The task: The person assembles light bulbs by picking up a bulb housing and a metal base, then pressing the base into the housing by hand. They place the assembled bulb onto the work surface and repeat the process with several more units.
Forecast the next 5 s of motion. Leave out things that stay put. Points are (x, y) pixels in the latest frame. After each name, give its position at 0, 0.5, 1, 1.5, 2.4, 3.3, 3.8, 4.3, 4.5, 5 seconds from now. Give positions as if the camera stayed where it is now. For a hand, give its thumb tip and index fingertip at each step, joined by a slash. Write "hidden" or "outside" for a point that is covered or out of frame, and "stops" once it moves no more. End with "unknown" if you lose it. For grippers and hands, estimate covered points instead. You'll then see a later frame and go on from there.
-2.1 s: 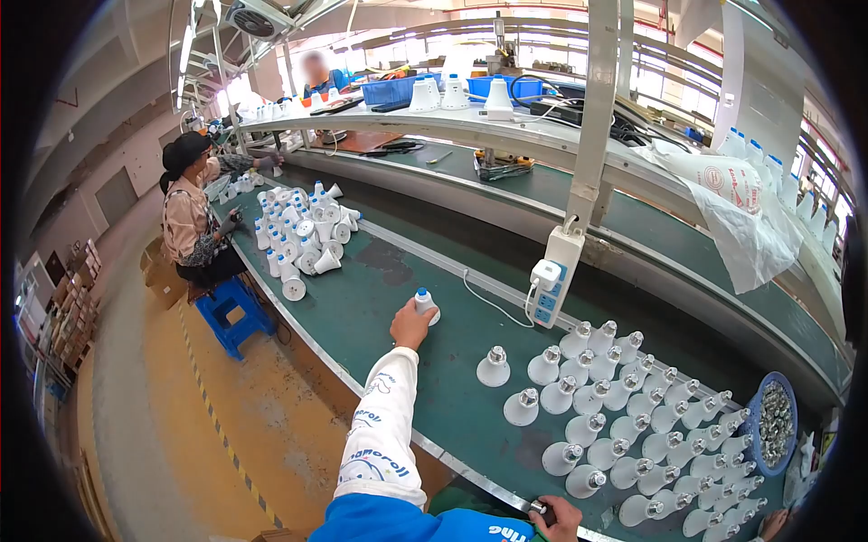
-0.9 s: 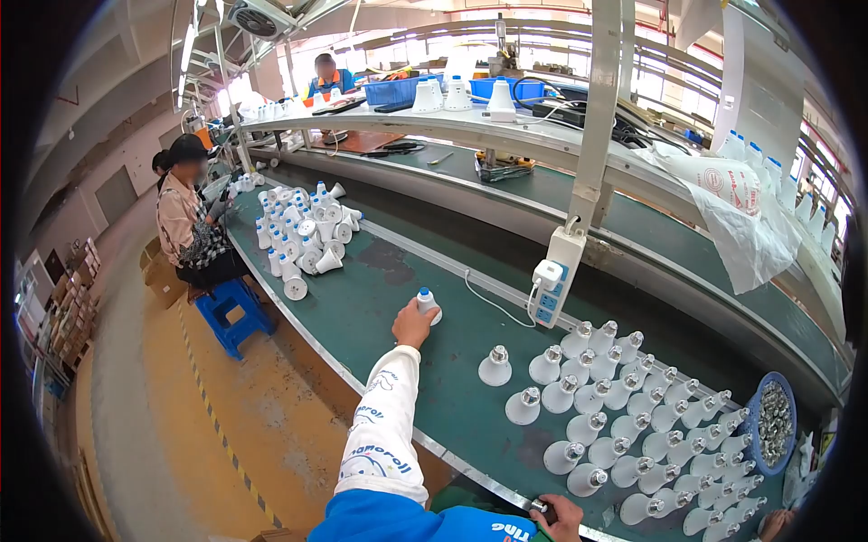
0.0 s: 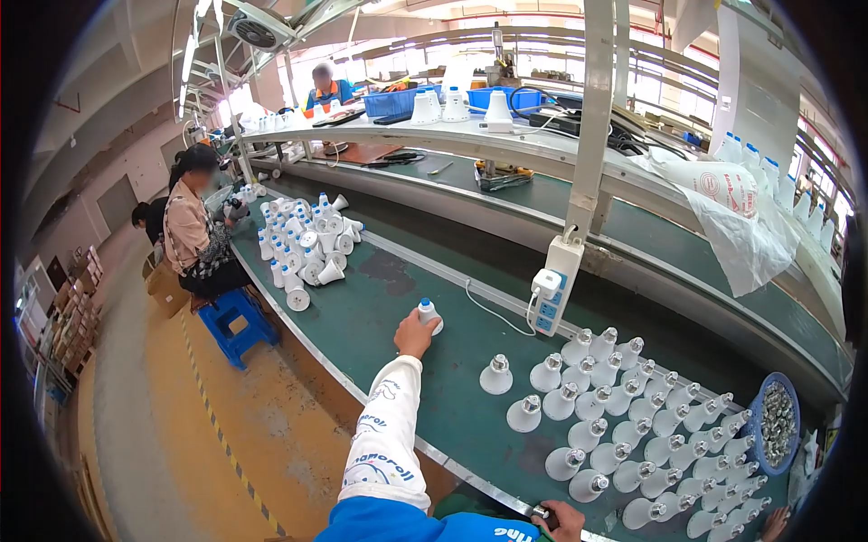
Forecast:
white bulb housing: (429, 316) (429, 316) (429, 316) (429, 316) (440, 364) (515, 459) hidden hidden hidden (520, 463)
silver metal bulb base: (541, 512) (541, 513) (541, 514) (540, 513) (540, 515) (532, 455) hidden hidden hidden (519, 454)
left hand: (438, 319)/(421, 314) (439, 319)/(422, 313) (439, 319)/(422, 314) (438, 319)/(421, 315) (446, 369)/(434, 354) (515, 472)/(518, 447) unknown
right hand: (537, 514)/(546, 503) (538, 514)/(548, 502) (537, 515)/(547, 504) (536, 515)/(547, 503) (535, 517)/(547, 504) (534, 467)/(537, 447) unknown

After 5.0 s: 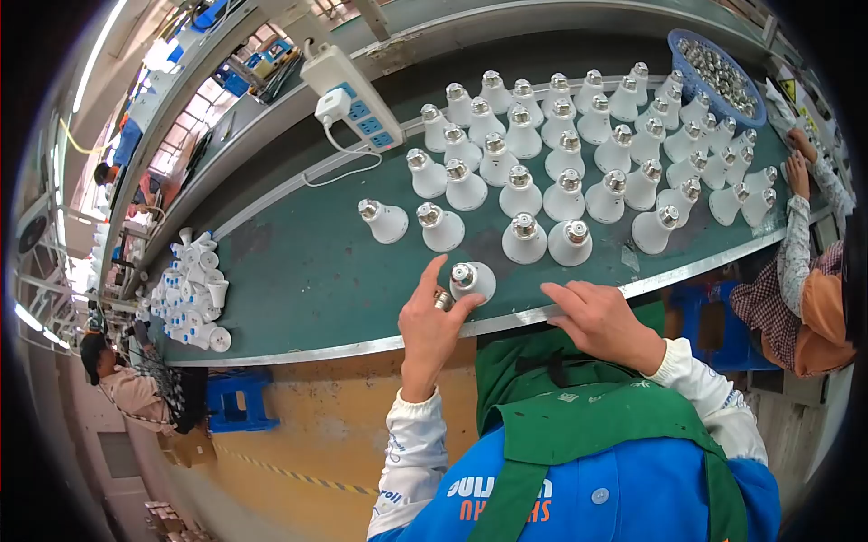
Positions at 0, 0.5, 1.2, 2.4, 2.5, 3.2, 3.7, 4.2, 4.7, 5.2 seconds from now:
white bulb housing: (472, 282) (476, 288) (607, 306) (548, 304) (548, 304) (518, 317) (460, 263) (485, 217) stops
silver metal bulb base: (462, 274) (427, 283) (558, 304) hidden hidden hidden (430, 266) (476, 193) (473, 210) (473, 210)
silver metal bulb base: (443, 299) (426, 306) (531, 315) (520, 358) (524, 361) (493, 348) (413, 284) (465, 281) (522, 278) (579, 275)
left hand: (474, 296)/(448, 265) (458, 297)/(447, 267) (558, 316)/(556, 286) (522, 317)/(539, 312) (523, 321)/(545, 316) (487, 307)/(501, 290) (445, 273)/(432, 250) (494, 197)/(480, 178) (449, 210)/(443, 204) (523, 231)/(584, 219)
right hand: (558, 322)/(548, 287) (498, 332)/(494, 244) (602, 326)/(616, 266) (560, 344)/(569, 245) (558, 344)/(567, 246) (715, 212)/(612, 207) (644, 257)/(631, 279) (640, 277)/(632, 290) (623, 289)/(619, 299) (566, 294)/(562, 245)

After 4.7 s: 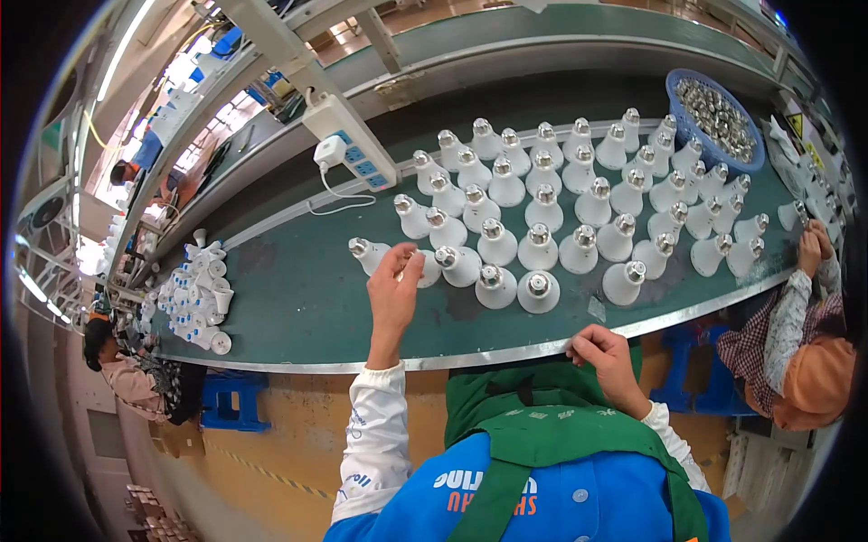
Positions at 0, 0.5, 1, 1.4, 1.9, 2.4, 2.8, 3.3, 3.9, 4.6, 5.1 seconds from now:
silver metal bulb base: (468, 329) (520, 331) (693, 172) hidden hidden hidden hidden hidden hidden hidden hidden
white bulb with metal base: (370, 256) (370, 256) (370, 256) (370, 256) (370, 253) (389, 244) stops
white bulb with metal base: (652, 255) (652, 255) (652, 255) (652, 255) (652, 255) (652, 255) (710, 253) (731, 240) (745, 240) stops
white bulb with metal base: (616, 238) (616, 238) (616, 238) (616, 238) (616, 238) (616, 238) (616, 238) (616, 238) (659, 255) (728, 253) (732, 246)
left hand: (421, 258)/(418, 252) (472, 288)/(532, 279) (528, 337)/(551, 322) (367, 355)/(362, 343) (344, 245)/(348, 237) (374, 241)/(377, 233) (373, 240)/(374, 231) (375, 240)/(378, 232) (375, 242)/(377, 234) stops
right hand: (576, 341)/(573, 349) (507, 346)/(503, 304) (702, 139)/(686, 162) (715, 97)/(730, 85) (572, 331)/(582, 302) (583, 326)/(613, 300) (699, 263)/(732, 255) (722, 249)/(744, 240) (653, 274)/(676, 247) (719, 256)/(736, 251) (673, 249)/(694, 235)

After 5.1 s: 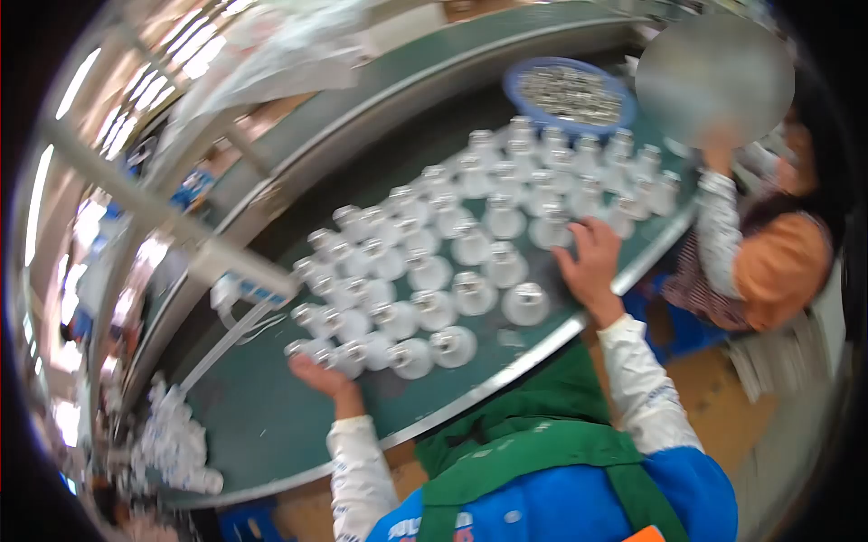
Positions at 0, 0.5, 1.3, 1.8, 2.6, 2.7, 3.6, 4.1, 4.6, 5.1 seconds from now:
white bulb housing: (370, 351) (370, 351) (370, 351) (370, 351) (370, 351) (370, 351) (370, 351) (371, 351) (378, 351) (399, 361)
silver metal bulb base: (354, 350) (354, 350) (354, 350) (354, 350) (354, 350) (354, 350) (354, 350) (354, 349) (359, 347) (387, 355)
white bulb with metal base: (309, 352) (304, 352) (304, 353) (306, 351) (310, 350) (311, 350) (310, 350) (306, 351) (320, 352) (339, 361)
white bulb with metal base: (342, 360) (338, 360) (339, 361) (342, 360) (341, 361) (340, 360) (339, 362) (341, 360) (364, 359) (386, 359)
white bulb with metal base: (410, 358) (410, 358) (410, 358) (410, 358) (410, 358) (410, 358) (410, 358) (410, 358) (410, 358) (447, 361)
white bulb with metal base: (453, 346) (453, 346) (453, 346) (453, 346) (528, 275) (539, 238) (535, 226) stops
white bulb with metal base: (525, 302) (525, 302) (546, 286) (580, 247) stops
white bulb with metal base: (614, 220) (579, 208) (606, 219) stops
white bulb with metal base: (473, 294) (473, 294) (473, 294) (473, 294) (473, 294) (473, 294) (514, 253) (533, 261) stops
white bulb with metal base: (434, 309) (434, 309) (434, 309) (434, 309) (434, 309) (434, 309) (481, 277) (493, 273) stops
white bulb with metal base: (395, 320) (395, 320) (395, 320) (395, 320) (395, 320) (395, 320) (395, 320) (433, 310) (454, 300) (452, 302)
left hand: (301, 357)/(299, 348) (303, 353)/(294, 351) (302, 354)/(294, 352) (303, 355)/(295, 350) (298, 359)/(294, 349) (298, 358)/(294, 349) (298, 357)/(293, 351) (299, 353)/(297, 347) (331, 341)/(314, 347) (354, 348)/(330, 355)
right hand: (559, 250)/(575, 226) (572, 235)/(569, 211) (552, 294)/(558, 263) (582, 263)/(606, 237) (522, 293)/(536, 259) (533, 255)/(548, 223) (453, 322)/(453, 275) (443, 328)/(441, 286) (451, 308)/(451, 268) (451, 371)/(437, 335)

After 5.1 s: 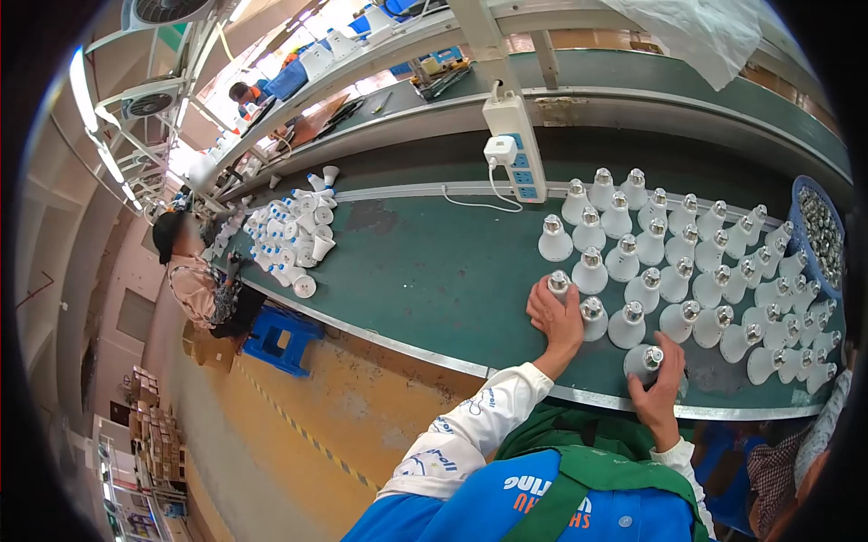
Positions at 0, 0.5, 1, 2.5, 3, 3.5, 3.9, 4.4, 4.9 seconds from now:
white bulb with metal base: (557, 289) (583, 313) (566, 325) hidden hidden hidden hidden hidden hidden
white bulb with metal base: (590, 318) (612, 346) (612, 346) hidden hidden hidden hidden hidden hidden
white bulb with metal base: (644, 363) (675, 365) (667, 370) hidden hidden hidden hidden hidden hidden
blue plastic stool: hidden hidden hidden hidden hidden hidden hidden (344, 483) (451, 515)
left hand: (575, 289)/(547, 277) (598, 323)/(571, 294) (530, 404)/(512, 378) unknown
right hand: (643, 373)/(662, 337) (668, 370)/(699, 341) (626, 407)/(635, 404) unknown

